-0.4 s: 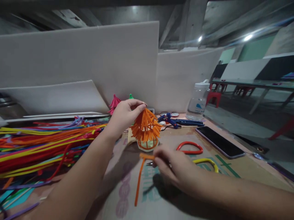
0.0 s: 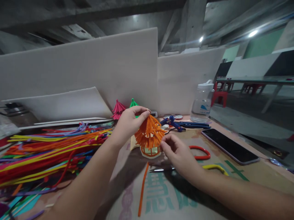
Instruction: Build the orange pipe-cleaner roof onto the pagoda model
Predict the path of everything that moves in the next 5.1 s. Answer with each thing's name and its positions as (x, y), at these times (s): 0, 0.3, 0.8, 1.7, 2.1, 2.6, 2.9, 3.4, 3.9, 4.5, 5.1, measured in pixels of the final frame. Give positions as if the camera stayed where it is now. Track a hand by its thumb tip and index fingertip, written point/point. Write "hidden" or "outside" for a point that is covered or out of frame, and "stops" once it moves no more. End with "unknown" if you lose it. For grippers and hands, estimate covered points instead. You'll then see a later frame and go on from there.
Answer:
left hand: (151, 112)/(151, 114) (152, 113)/(151, 116) (152, 114)/(152, 116) (154, 115)/(153, 117) (155, 117)/(154, 118) (153, 117)/(152, 117) (155, 129)/(155, 117) (156, 130)/(157, 117) (156, 131)/(157, 118) (150, 109)/(151, 114) (140, 107)/(141, 113)
right hand: (160, 142)/(161, 145) (161, 138)/(163, 142) (160, 144)/(162, 147) (158, 142)/(161, 145) (158, 141)/(160, 145) (158, 145)/(158, 147) (159, 142)/(159, 145) (159, 142)/(158, 145) (158, 141)/(158, 144) (158, 141)/(159, 144) (155, 137)/(156, 140)

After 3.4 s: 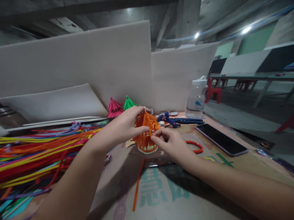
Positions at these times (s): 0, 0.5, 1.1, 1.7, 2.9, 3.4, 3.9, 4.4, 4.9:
left hand: (149, 127)/(150, 113) (149, 127)/(150, 115) (142, 105)/(143, 110) (133, 103)/(134, 110) (136, 108)/(137, 105) (133, 106)/(134, 102) (132, 108)/(137, 103) (144, 121)/(147, 111) (145, 122)/(148, 113)
right hand: (152, 138)/(152, 141) (152, 137)/(152, 140) (151, 137)/(153, 140) (148, 133)/(150, 137) (148, 133)/(150, 137) (148, 131)/(151, 135) (148, 131)/(147, 134) (147, 133)/(149, 139) (147, 133)/(148, 139)

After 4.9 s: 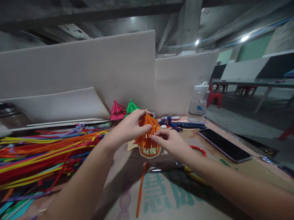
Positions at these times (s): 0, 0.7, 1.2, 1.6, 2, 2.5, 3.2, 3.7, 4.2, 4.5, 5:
right hand: (151, 137)/(152, 142) (152, 138)/(152, 141) (152, 138)/(152, 139) (151, 136)/(152, 137) (151, 138)/(152, 138) (151, 138)/(154, 140) (151, 135)/(155, 137) (151, 135)/(155, 136) (159, 135)/(152, 133) (158, 135)/(153, 131) (162, 139)/(161, 139)

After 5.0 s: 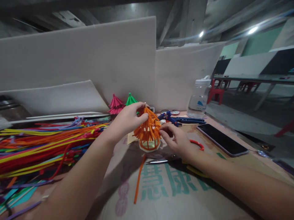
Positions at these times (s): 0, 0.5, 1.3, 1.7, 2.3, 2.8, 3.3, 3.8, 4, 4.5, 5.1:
orange pipe-cleaner pagoda: (148, 129) (148, 128) (146, 128) (148, 129) (148, 128) (148, 128) (150, 128) (154, 131) (155, 132) stops
scissors with red and yellow handles: (177, 159) (177, 159) (177, 159) (177, 159) (180, 159) (181, 159) (202, 141) (198, 144) stops
right hand: (160, 132)/(159, 133) (152, 137)/(151, 129) (151, 138)/(151, 131) (159, 131)/(155, 127) unknown

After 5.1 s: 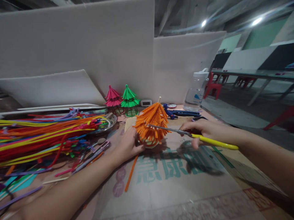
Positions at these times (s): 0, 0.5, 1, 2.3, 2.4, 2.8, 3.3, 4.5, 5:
orange pipe-cleaner pagoda: (152, 125) (151, 124) (146, 120) (144, 121) (144, 121) (144, 121) (144, 121) (144, 119) (145, 123)
scissors with red and yellow handles: (189, 134) (188, 134) (187, 116) (172, 129) (173, 129) (173, 128) (172, 129) (175, 127) (175, 127)
left hand: (144, 142)/(141, 137) (146, 142)/(144, 136) (143, 139)/(143, 131) (138, 132)/(134, 140) (142, 163)/(141, 168) outside (123, 139)/(128, 141) (137, 137)/(136, 133) (141, 138)/(143, 134)
right hand: (186, 146)/(184, 140) (183, 145)/(186, 141) (182, 124)/(181, 120) (175, 132)/(174, 127) (175, 132)/(174, 127) (175, 132)/(174, 127) (174, 132)/(173, 128) (153, 102)/(147, 101) (151, 112)/(144, 114)

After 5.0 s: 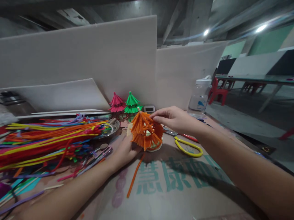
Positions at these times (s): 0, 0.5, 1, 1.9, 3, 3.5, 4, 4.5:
left hand: (142, 145)/(145, 141) (142, 143)/(146, 138) (142, 143)/(148, 134) (140, 143)/(146, 136) (141, 144)/(145, 142) (139, 145)/(141, 141) (138, 145)/(139, 142) (141, 145)/(141, 133)
right hand: (153, 119)/(146, 121) (159, 121)/(152, 120) (159, 127)/(149, 126) (187, 92)/(187, 96) (156, 118)/(156, 121) (149, 123)/(150, 128) (170, 102)/(175, 105) (158, 118)/(159, 119)

